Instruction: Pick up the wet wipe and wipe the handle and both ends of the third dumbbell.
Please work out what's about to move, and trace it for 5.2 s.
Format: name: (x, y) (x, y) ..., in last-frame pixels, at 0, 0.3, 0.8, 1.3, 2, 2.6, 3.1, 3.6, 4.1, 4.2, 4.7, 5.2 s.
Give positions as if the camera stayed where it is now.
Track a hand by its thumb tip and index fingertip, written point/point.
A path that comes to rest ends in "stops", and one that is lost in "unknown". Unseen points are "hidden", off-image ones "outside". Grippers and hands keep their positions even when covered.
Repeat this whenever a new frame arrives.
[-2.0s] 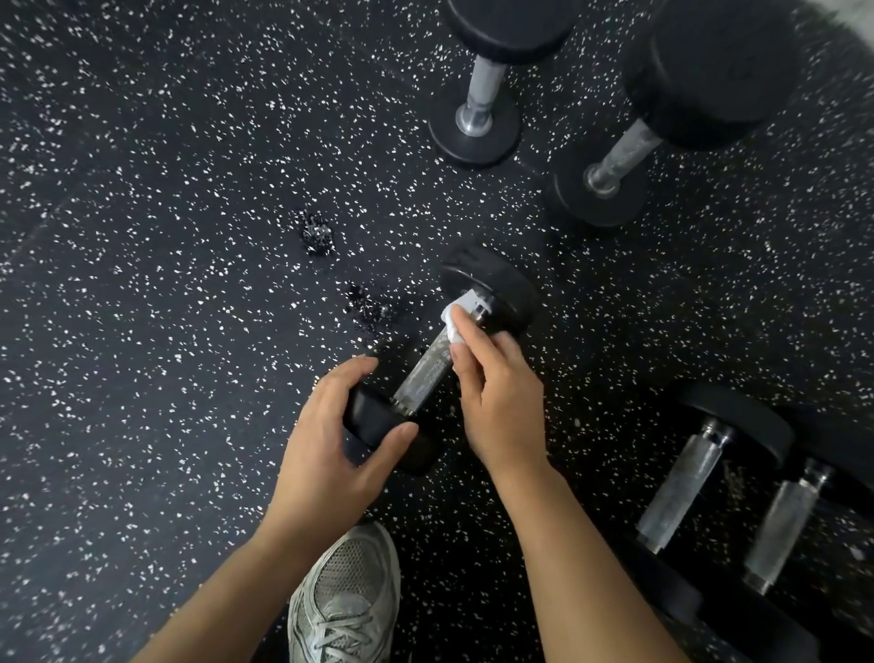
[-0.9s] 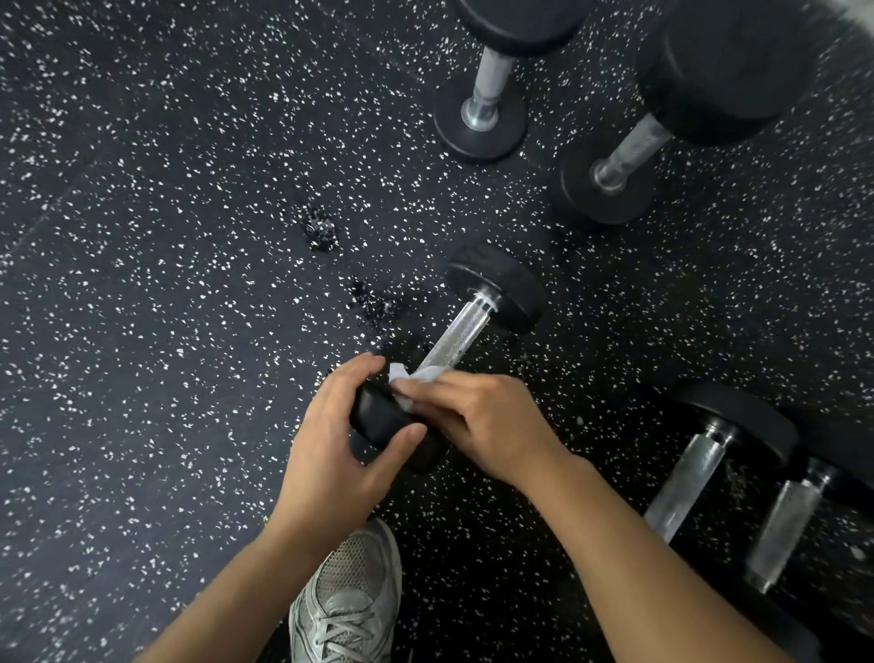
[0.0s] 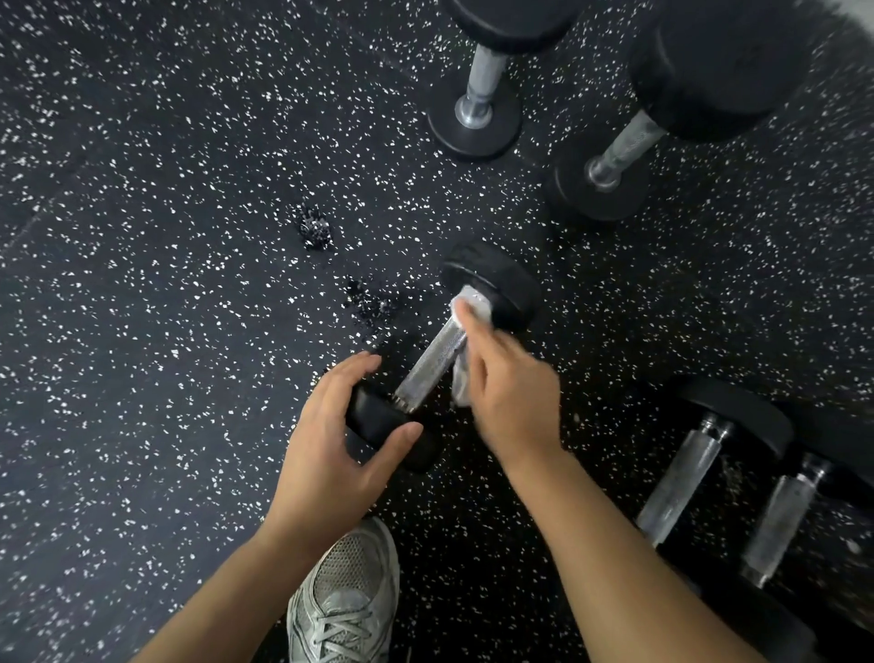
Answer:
white wet wipe: (467, 321) (422, 377) (431, 367) (466, 362) (418, 269) (409, 280) (408, 271) (380, 287) (349, 338) (362, 318) (393, 253) (307, 285)
black dumbbell with chrome handle: (438, 355) (441, 351) (442, 349) (425, 342) (380, 313) (375, 315) (378, 312) (382, 312) (381, 306) (378, 304) (336, 282) (332, 267)
left hand: (416, 429)/(382, 360) (415, 431)/(381, 361) (414, 428)/(381, 360) (370, 397)/(345, 346) (360, 386)/(316, 331) (361, 393)/(317, 330) (363, 396)/(319, 331) (363, 391)/(317, 331) (366, 406)/(308, 329) (361, 401)/(302, 325) (324, 365)/(262, 304) (313, 365)/(244, 298)
right hand: (471, 337)/(462, 304) (431, 411)/(388, 383) (439, 391)/(407, 359) (467, 364)/(457, 366) (416, 285)/(418, 254) (425, 293)/(416, 257) (427, 295)/(411, 256) (409, 315)/(375, 284) (373, 365)/(329, 342) (393, 346)/(359, 312) (403, 283)/(393, 252) (324, 321)/(288, 296)

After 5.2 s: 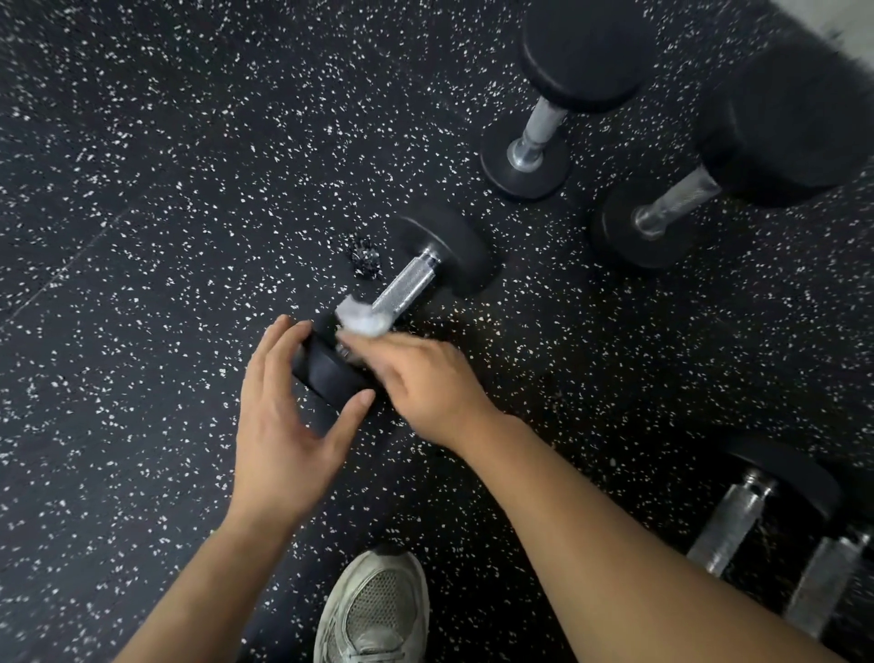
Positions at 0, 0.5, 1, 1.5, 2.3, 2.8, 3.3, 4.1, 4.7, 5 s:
white wet wipe: (363, 317) (379, 310) (393, 307) (409, 279) (469, 332) (485, 332) (443, 403) (511, 367) (499, 426) (520, 389)
black dumbbell with chrome handle: (391, 302) (393, 304) (391, 307) (388, 309) (424, 339) (451, 369) (476, 378) (492, 404) (516, 404) (520, 415)
left hand: (367, 397)/(305, 327) (370, 395)/(308, 333) (372, 397)/(309, 332) (370, 398)/(309, 332) (342, 384)/(321, 347) (379, 416)/(365, 370) (409, 439)/(386, 382) (454, 475)/(415, 398) (491, 511)/(444, 414) (470, 488)/(440, 415)
right hand: (377, 353)/(343, 327) (377, 351)/(351, 316) (382, 341)/(359, 304) (411, 301)/(405, 265) (475, 339)/(477, 308) (495, 336)/(497, 311) (447, 420)/(427, 397) (524, 381)/(520, 353) (474, 442)/(453, 420) (526, 396)/(512, 375)

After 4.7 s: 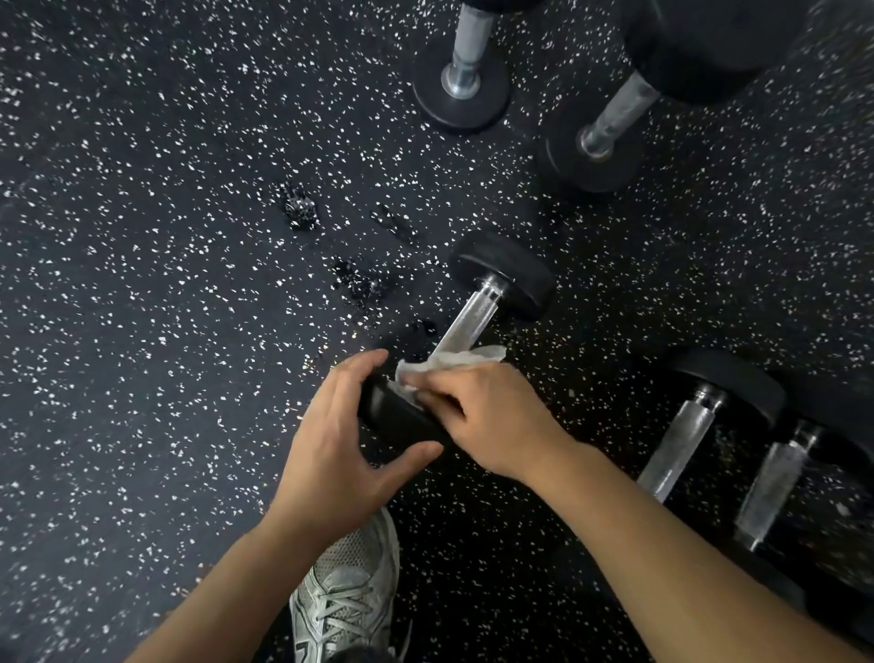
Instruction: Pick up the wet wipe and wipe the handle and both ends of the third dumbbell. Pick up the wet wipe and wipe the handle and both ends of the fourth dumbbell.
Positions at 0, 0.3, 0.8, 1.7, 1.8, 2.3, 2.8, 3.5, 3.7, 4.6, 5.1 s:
white wet wipe: (444, 364) (464, 324) (428, 359) (496, 296) (487, 295) (447, 268) (409, 248) (408, 121) (395, 139) (731, 477) (743, 541)
black dumbbell with chrome handle: (457, 339) (460, 349) (441, 334) (395, 312) (394, 315) (364, 293) (330, 288) (385, 74) (371, 86) (372, 107) (372, 107)
left hand: (436, 445)/(387, 356) (413, 425)/(382, 358) (357, 388)/(335, 336) (419, 224)/(402, 175) (434, 220)/(414, 177) (401, 189)/(377, 153) (345, 165)/(319, 109) (356, 17)/outside (345, 36)/outside (691, 488)/(708, 411) (679, 550)/(684, 471)
right hand: (418, 381)/(398, 362) (469, 331)/(456, 312) (425, 386)/(403, 354) (528, 247)/(504, 243) (516, 248)/(485, 250) (460, 215)/(428, 234) (408, 189)/(398, 185) (412, 23)/outside (392, 49)/outside (752, 429)/(799, 352) (761, 499)/(777, 439)

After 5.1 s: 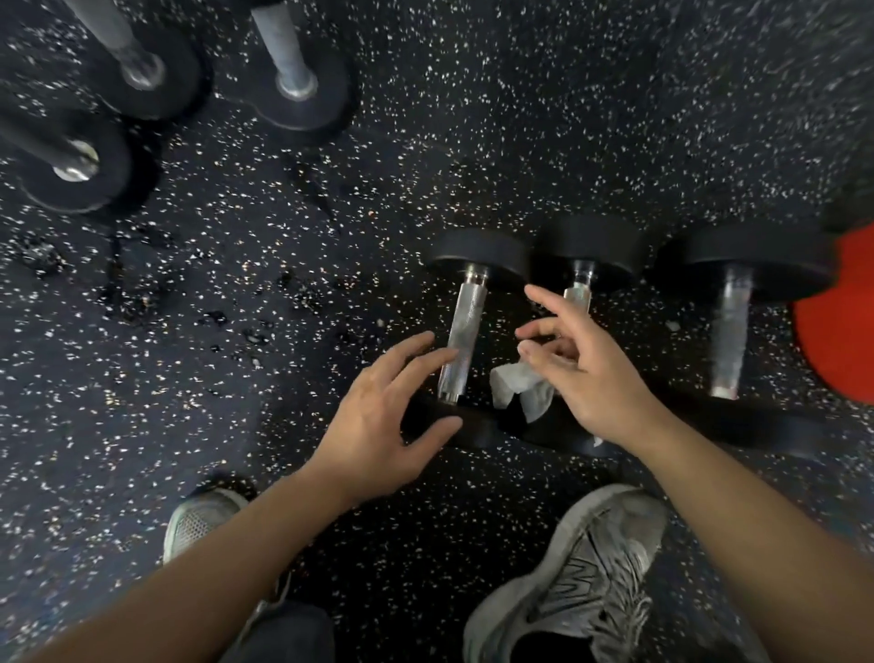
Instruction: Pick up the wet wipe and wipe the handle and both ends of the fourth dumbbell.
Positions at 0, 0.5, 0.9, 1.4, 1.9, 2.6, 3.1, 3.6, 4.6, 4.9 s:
white wet wipe: (523, 388) (452, 371) (339, 364) (302, 312) (278, 250) (266, 306) (254, 325) (259, 324) (216, 245) (213, 320)
black dumbbell with chrome handle: (463, 336) (384, 317) (317, 300) (272, 287) (267, 299) (277, 287) (273, 288) (272, 289) (227, 278) (229, 273)
left hand: (457, 420)/(452, 349) (345, 392)/(331, 332) (275, 362)/(266, 317) (227, 351)/(213, 306) (230, 354)/(200, 301) (250, 361)/(208, 300) (243, 358)/(201, 302) (238, 359)/(200, 301) (211, 348)/(156, 293) (215, 350)/(165, 292)
right hand: (523, 345)/(525, 286) (441, 311)/(430, 307) (349, 366)/(337, 310) (316, 285)/(305, 282) (265, 257)/(267, 231) (263, 332)/(242, 314) (263, 342)/(240, 327) (268, 341)/(238, 321) (228, 264)/(201, 242) (242, 338)/(191, 318)

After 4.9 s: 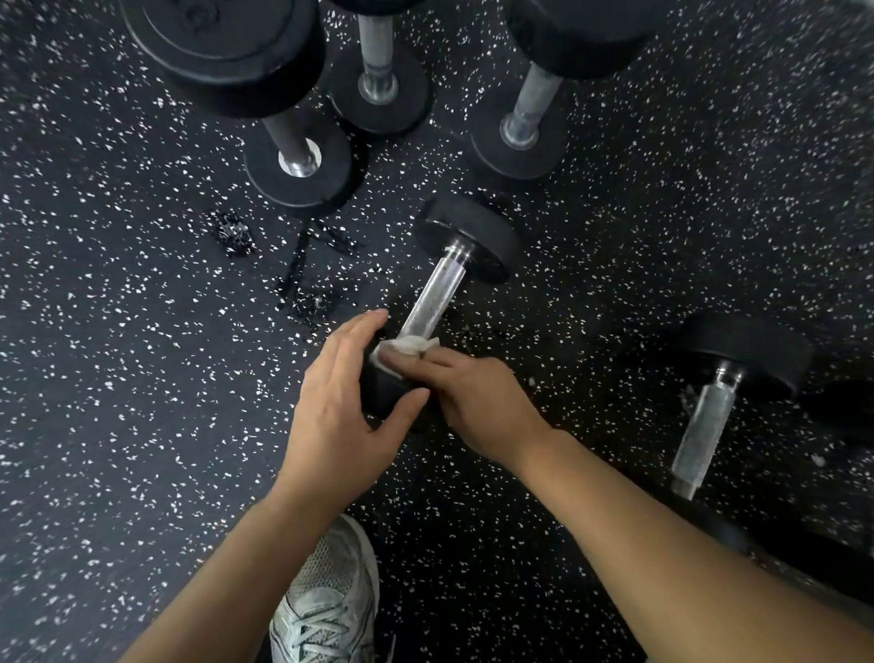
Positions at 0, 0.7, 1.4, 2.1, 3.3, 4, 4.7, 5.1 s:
white wet wipe: (404, 350) (451, 277) (436, 275) (385, 274) (357, 284) (363, 253) (376, 240) (346, 252)
black dumbbell with chrome handle: (429, 306) (424, 313) (394, 296) (366, 285) (361, 278) (362, 281) (336, 268) (338, 265)
left hand: (422, 390)/(380, 315) (425, 391)/(381, 317) (373, 368)/(337, 300) (352, 358)/(308, 293) (347, 358)/(300, 287) (348, 358)/(302, 288) (295, 335)/(260, 279) (309, 343)/(264, 282)
right hand: (426, 375)/(386, 343) (472, 282)/(452, 250) (454, 281)/(436, 243) (375, 284)/(353, 244) (380, 270)/(362, 244) (387, 268)/(366, 248) (409, 249)/(391, 213) (367, 272)/(335, 246)

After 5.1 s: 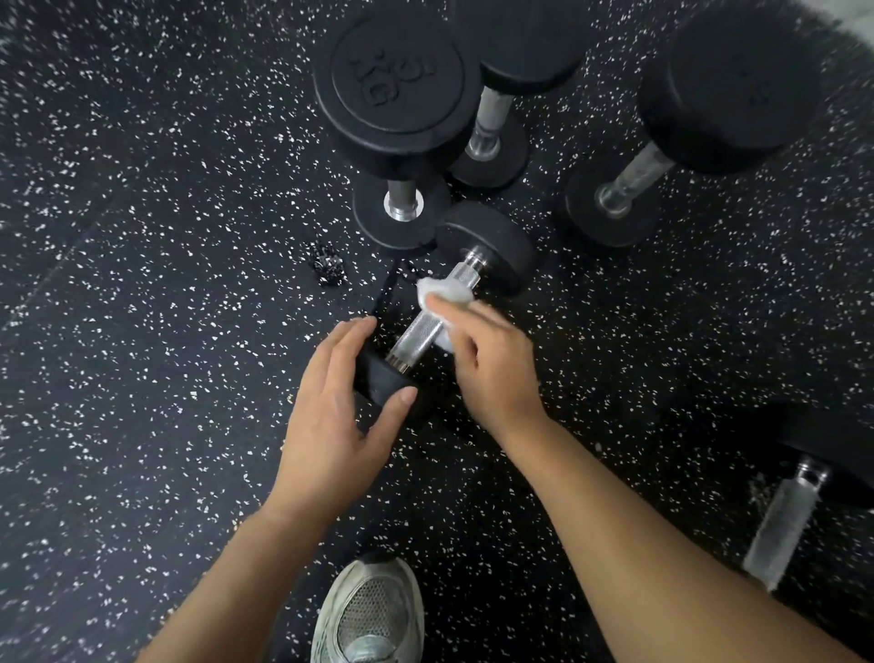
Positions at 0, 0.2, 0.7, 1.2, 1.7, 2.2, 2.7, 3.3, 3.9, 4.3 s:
white wet wipe: (442, 301) (411, 330) (391, 351) (430, 329) (461, 354) (464, 363) (642, 405) outside (584, 320) (535, 330)
black dumbbell with chrome handle: (436, 313) (441, 307) (440, 309) (449, 317) (470, 338) (483, 341) (517, 336) (517, 336) (485, 337) (471, 339)
left hand: (406, 389)/(369, 322) (406, 388)/(369, 322) (408, 389)/(371, 325) (408, 397)/(380, 333) (420, 394)/(400, 333) (441, 407)/(420, 335) (567, 441)/(560, 342) (825, 578)/outside (541, 278)/(532, 217) (543, 262)/(528, 218)
right hand: (460, 321)/(433, 293) (430, 360)/(396, 340) (430, 356)/(394, 333) (448, 354)/(420, 327) (483, 373)/(461, 336) (483, 384)/(457, 355) (663, 425)/(630, 400) outside (603, 305)/(589, 298) (560, 276)/(534, 269)

